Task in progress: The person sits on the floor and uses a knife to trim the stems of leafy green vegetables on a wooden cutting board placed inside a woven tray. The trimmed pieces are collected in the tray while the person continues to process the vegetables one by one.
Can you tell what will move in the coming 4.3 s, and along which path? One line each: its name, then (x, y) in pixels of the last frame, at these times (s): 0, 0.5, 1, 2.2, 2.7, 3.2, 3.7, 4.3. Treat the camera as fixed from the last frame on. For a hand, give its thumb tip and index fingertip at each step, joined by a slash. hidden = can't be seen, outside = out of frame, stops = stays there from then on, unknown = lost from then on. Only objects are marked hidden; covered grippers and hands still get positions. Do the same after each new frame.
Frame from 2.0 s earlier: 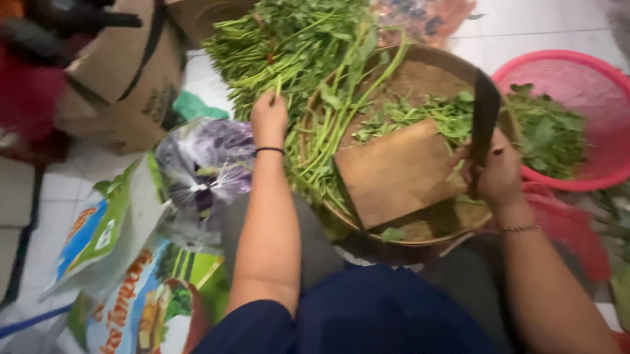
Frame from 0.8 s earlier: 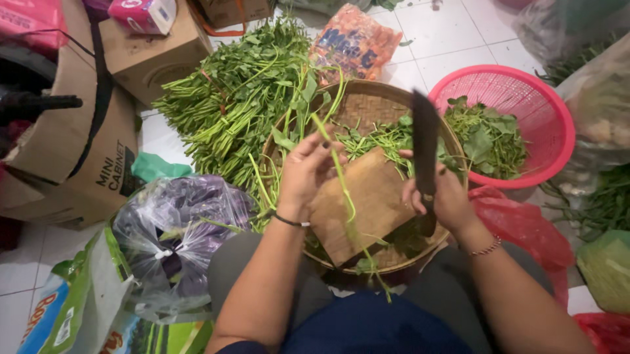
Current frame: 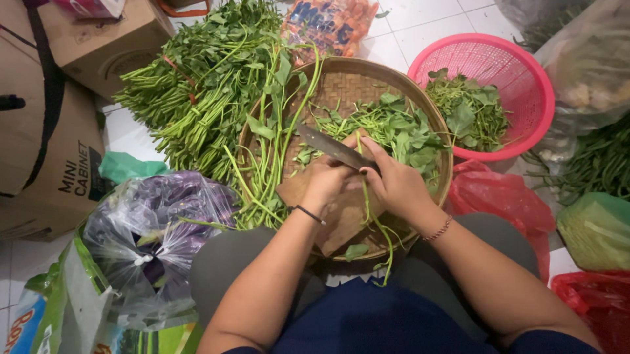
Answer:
large dark-bladed knife: (335, 149) (338, 140) (343, 128) (341, 132) (334, 151) (340, 133) (346, 126) (330, 153)
left hand: (355, 164)/(357, 142) (365, 173)/(368, 160) (370, 180)/(374, 165) (367, 176)/(368, 152) (346, 160)/(346, 138) (365, 168)/(369, 158) (361, 173)/(365, 148) (338, 149)/(350, 133)
right hand: (364, 172)/(366, 137) (368, 163)/(370, 134) (372, 154)/(375, 139) (373, 159)/(371, 132) (364, 171)/(364, 139) (371, 161)/(369, 134) (379, 155)/(376, 131) (364, 174)/(360, 140)

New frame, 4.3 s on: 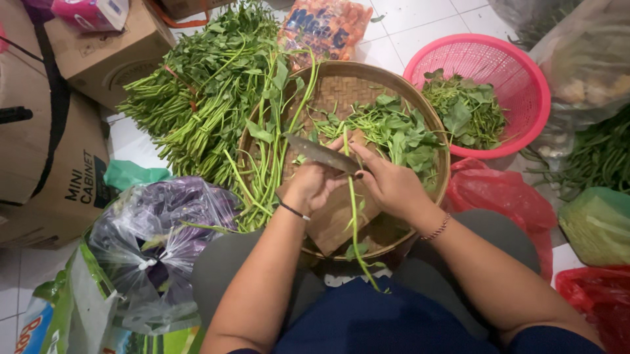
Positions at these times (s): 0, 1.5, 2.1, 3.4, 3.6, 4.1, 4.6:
large dark-bladed knife: (325, 155) (354, 137) (353, 138) (332, 140) (333, 139) (332, 153) (334, 139)
long green vegetable stem: (353, 205) (346, 156) (345, 158) (369, 206) stops
left hand: (334, 152)/(345, 136) (339, 154)/(341, 151) (337, 152)/(333, 137) (359, 174)/(361, 162) (356, 174)/(355, 152) (341, 167)/(345, 146) (362, 178)/(365, 160)
right hand: (359, 175)/(354, 142) (372, 157)/(365, 173) (374, 159)/(358, 155) (362, 163)/(361, 135) (363, 162)/(360, 135) (359, 172)/(355, 141) (366, 164)/(363, 137)

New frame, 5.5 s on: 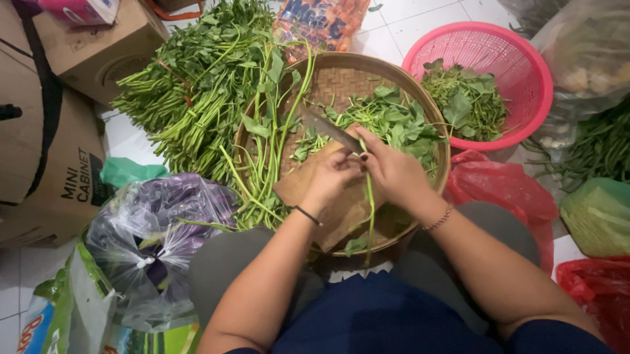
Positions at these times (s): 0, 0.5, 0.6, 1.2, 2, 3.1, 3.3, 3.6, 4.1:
large dark-bladed knife: (333, 131) (329, 146) (336, 145) (335, 140) (337, 124) (334, 129) (333, 129) (331, 142) (327, 145)
long green vegetable stem: (371, 197) (355, 173) (355, 164) (357, 177) (366, 200) (372, 202) (367, 202) (372, 197) (367, 193)
left hand: (359, 169)/(360, 151) (333, 143)/(336, 131) (337, 143)/(339, 129) (342, 155)/(340, 133) (361, 170)/(361, 145) (358, 169)/(361, 150) (360, 174)/(364, 148) (340, 161)/(341, 138) (341, 157)/(341, 136)
right hand: (364, 157)/(361, 128) (360, 169)/(349, 142) (365, 166)/(349, 143) (364, 163)/(354, 134) (368, 150)/(365, 122) (367, 155)/(363, 126) (368, 155)/(362, 129) (364, 165)/(359, 133) (357, 166)/(351, 136)

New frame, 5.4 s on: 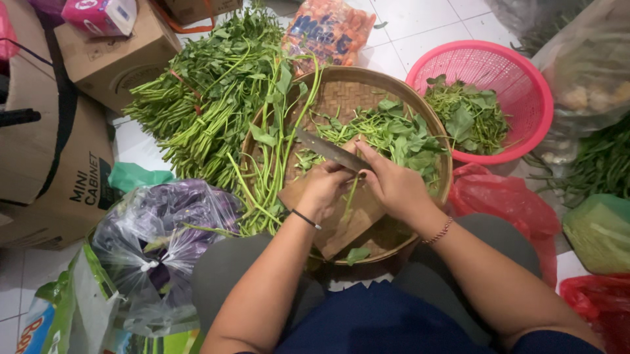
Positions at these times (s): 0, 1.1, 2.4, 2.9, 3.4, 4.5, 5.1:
large dark-bladed knife: (333, 152) (336, 154) (331, 152) (338, 140) (326, 159) (330, 147) (333, 143)
long green vegetable stem: (352, 192) (356, 182) (354, 186) (366, 196) (345, 166) (355, 182) (354, 183)
left hand: (353, 169)/(358, 159) (346, 169)/(345, 143) (348, 171)/(348, 145) (362, 184)/(364, 165) (331, 163)/(338, 143) (349, 169)/(353, 154) (349, 175)/(353, 155)

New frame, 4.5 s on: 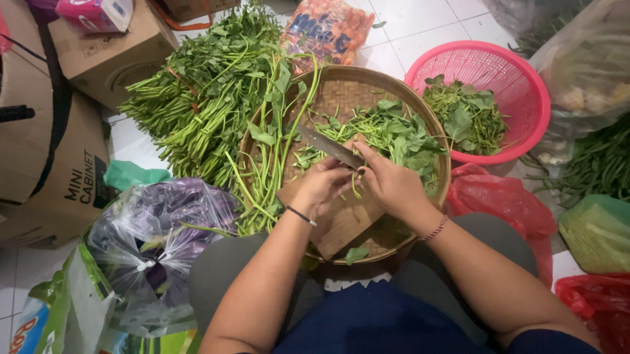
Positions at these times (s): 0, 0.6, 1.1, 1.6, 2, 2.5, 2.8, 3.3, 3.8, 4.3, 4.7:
large dark-bladed knife: (330, 147) (332, 142) (329, 153) (327, 155) (353, 150) (354, 198) (380, 143) (353, 161) (376, 138) (364, 102) (355, 102)
long leafy green vegetable stem: hidden hidden hidden hidden hidden hidden hidden (267, 122) (242, 100) (294, 109) (336, 139)
left hand: (349, 168)/(352, 153) (348, 174)/(352, 155) (332, 163)/(336, 146) (343, 166)/(342, 147) (336, 163)/(339, 144) (230, 130)/(231, 119) (259, 143)/(258, 137) (268, 170)/(268, 169) (236, 134)/(242, 126) (291, 134)/(297, 128) (338, 156)/(338, 139)
right hand: (363, 171)/(359, 142) (364, 167)/(361, 139) (360, 176)/(353, 148) (357, 176)/(350, 146) (373, 163)/(368, 138) (388, 207)/(387, 201) (406, 157)/(405, 145) (380, 172)/(369, 153) (404, 154)/(395, 135) (385, 133)/(372, 142) (379, 135)/(374, 151)

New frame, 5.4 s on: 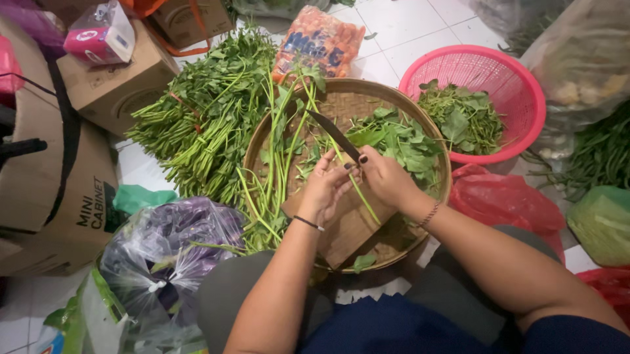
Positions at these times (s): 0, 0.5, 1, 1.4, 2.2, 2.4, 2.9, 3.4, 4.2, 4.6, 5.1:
large dark-bladed knife: (335, 136) (367, 116) (319, 181) (343, 135) (330, 162) (333, 161) (363, 154) (346, 166) (333, 122) (348, 129) (372, 128)
long leafy green vegetable stem: (343, 162) (370, 147) (340, 169) (335, 168) (350, 173) (348, 175) (354, 175) (368, 136) (349, 119) (354, 141) (361, 172)
left hand: (348, 167)/(342, 146) (373, 186)/(368, 164) (339, 164)/(337, 161) (340, 166)/(345, 160) (348, 169)/(353, 166) (344, 169)/(349, 167) (353, 172)/(354, 162) (350, 171)/(350, 162) (213, 179)/(209, 174) (262, 167)/(256, 148) (350, 180)/(353, 169)
right hand: (365, 159)/(359, 160) (365, 156)/(369, 161) (336, 207)/(346, 196) (362, 166)/(352, 152) (356, 173)/(354, 152) (358, 171)/(361, 151) (366, 158)/(369, 152) (361, 158)/(353, 151) (357, 140)/(356, 147) (368, 141)/(349, 159) (396, 137)/(359, 175)

